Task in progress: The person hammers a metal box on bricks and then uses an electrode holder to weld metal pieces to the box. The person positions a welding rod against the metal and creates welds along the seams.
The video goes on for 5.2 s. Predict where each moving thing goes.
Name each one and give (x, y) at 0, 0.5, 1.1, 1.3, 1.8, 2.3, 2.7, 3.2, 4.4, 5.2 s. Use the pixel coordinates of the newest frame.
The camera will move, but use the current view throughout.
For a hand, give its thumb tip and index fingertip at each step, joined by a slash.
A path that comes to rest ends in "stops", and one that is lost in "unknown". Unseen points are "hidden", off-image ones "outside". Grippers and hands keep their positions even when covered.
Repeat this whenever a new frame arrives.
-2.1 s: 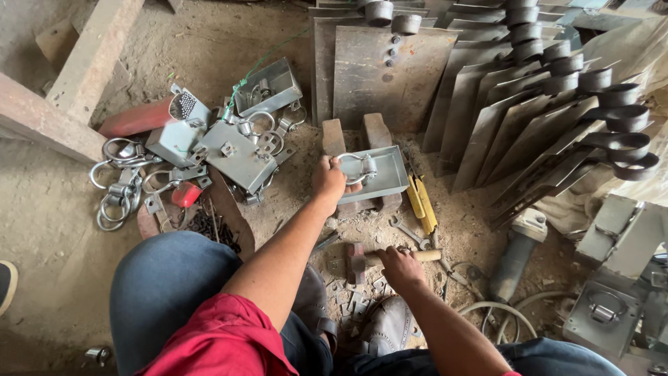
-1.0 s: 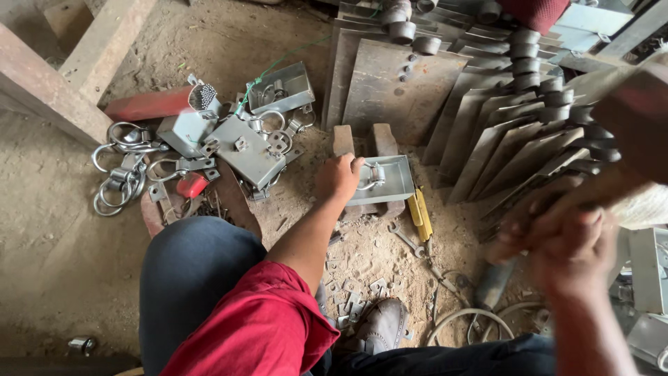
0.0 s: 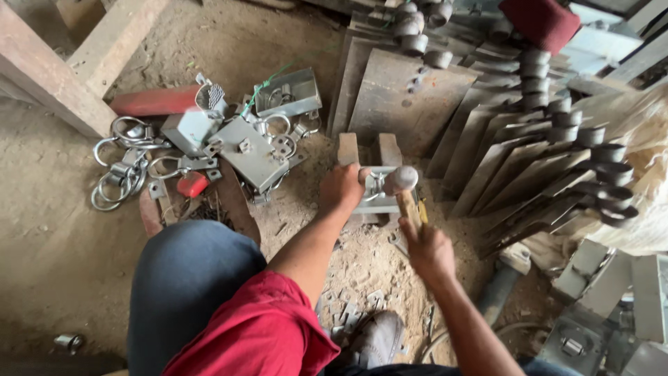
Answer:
hammer with wooden handle: (407, 206) (420, 197) (589, 223) (405, 191) (440, 181) (630, 219) (429, 186) (436, 181) (402, 197) (418, 192)
left hand: (368, 168)/(358, 175) (366, 167)/(356, 181) (367, 168)/(356, 177) (357, 178)/(352, 178) (361, 166)/(351, 174) (360, 167)/(353, 175) (358, 169)/(353, 175) (358, 163)/(351, 168) (344, 177)/(346, 153) (344, 176)/(341, 156)
right hand: (405, 223)/(411, 248) (417, 213)/(415, 239) (429, 208)/(431, 226) (406, 212)/(416, 231) (433, 199)/(435, 222) (544, 201)/(528, 210) (410, 214)/(418, 228) (421, 209)/(430, 225) (396, 221)/(403, 240) (415, 208)/(406, 224)

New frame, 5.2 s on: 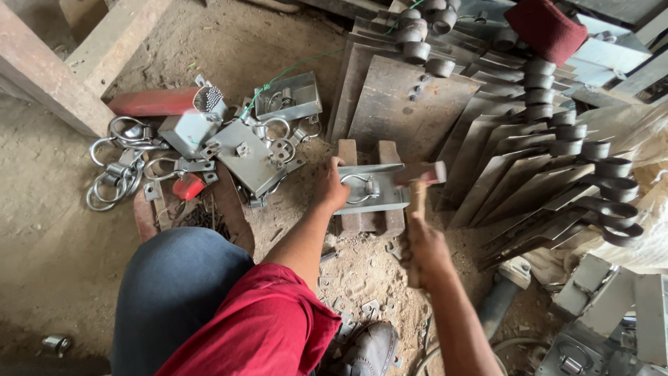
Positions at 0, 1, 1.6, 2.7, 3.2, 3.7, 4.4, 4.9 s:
grey metal box with ring and tab: (371, 188) (366, 188) (377, 194) (358, 182) (357, 182) (356, 179) (357, 183) (371, 189)
hammer with wooden handle: (417, 204) (395, 210) (448, 228) (425, 227) (396, 259) (352, 289) (353, 298) (353, 298)
left hand: (344, 184)/(341, 163) (338, 184)/(336, 165) (324, 215)/(345, 207) (344, 141)/(334, 166) (340, 138)/(329, 160) (347, 141)/(334, 154) (356, 142)/(345, 149) (362, 146)/(353, 157)
right hand: (413, 220)/(403, 236) (391, 218)/(387, 236) (439, 234)/(429, 247) (414, 247)/(406, 261) (388, 285)/(386, 291) (355, 309)/(361, 304) outside outside

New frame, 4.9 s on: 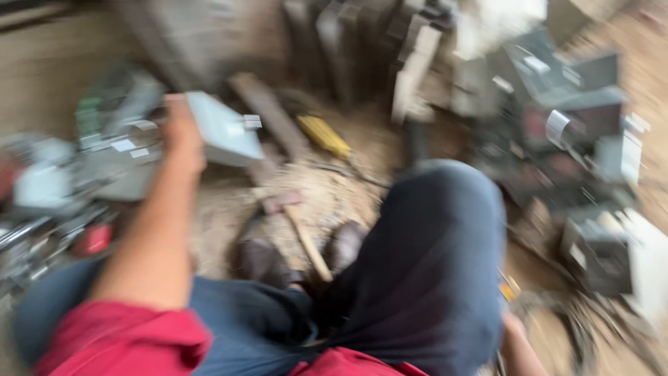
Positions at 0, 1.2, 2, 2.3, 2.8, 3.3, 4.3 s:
grey metal box with ring and tab: (222, 129) (201, 126) stops
yellow electrode holder with welding rod: (507, 292) (303, 106) (275, 160) (275, 160) (272, 160) (270, 156) (271, 154)
left hand: (171, 96)/(186, 113) (165, 86)/(184, 121) (161, 92)/(180, 124) stops
right hand: (465, 250)/(484, 261) (313, 141)/(325, 123) (268, 186)/(287, 166) (268, 184)/(286, 162) (261, 183)/(280, 160) stops

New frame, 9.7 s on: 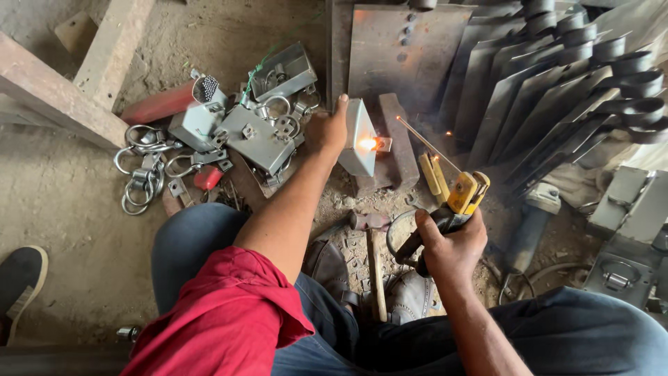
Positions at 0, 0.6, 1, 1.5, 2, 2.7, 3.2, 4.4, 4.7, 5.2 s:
grey metal box with ring and tab: (357, 139) (354, 149) (367, 153) (347, 163) (340, 165) stops
yellow electrode holder with welding rod: (457, 209) (471, 215) (486, 213) (454, 202) (416, 204) (416, 202) stops
left hand: (345, 95)/(336, 125) (339, 107)/(328, 128) (342, 112)/(345, 145) (301, 152)/(317, 165) (306, 159)/(313, 171) stops
right hand: (422, 213)/(445, 211) (433, 218)/(454, 216) (447, 212)/(467, 218) (420, 207)/(431, 209) (389, 213)/(396, 215) (390, 210)/(401, 215) (382, 213)/(394, 216) (387, 213)/(398, 217) (385, 212)/(394, 214) (387, 211)/(393, 213)

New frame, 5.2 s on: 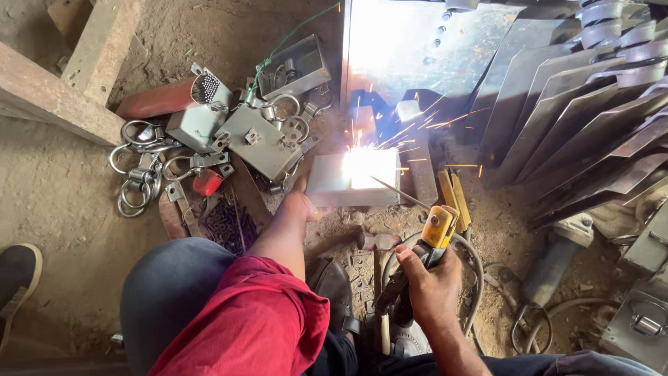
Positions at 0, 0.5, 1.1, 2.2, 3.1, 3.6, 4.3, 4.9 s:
grey metal box with ring and tab: (353, 178) (355, 177) (355, 177) (395, 159) stops
yellow electrode holder with welding rod: (434, 239) (466, 236) (466, 231) (470, 221) (463, 221) (465, 223) (464, 222) (476, 222)
left hand: (317, 168)/(327, 180) (318, 166)/(323, 178) (315, 160)/(325, 173) (351, 140)/(345, 141) (464, 271)/(427, 243) (463, 275)/(439, 251) (464, 275)/(440, 245) (469, 273)/(443, 247)
right hand: (403, 251)/(409, 252) (433, 240)/(442, 240) (430, 236)/(440, 235) (434, 229)/(450, 227) (432, 234)/(450, 238) (429, 232)/(450, 233) (427, 231)/(448, 234) (435, 227)/(457, 228)

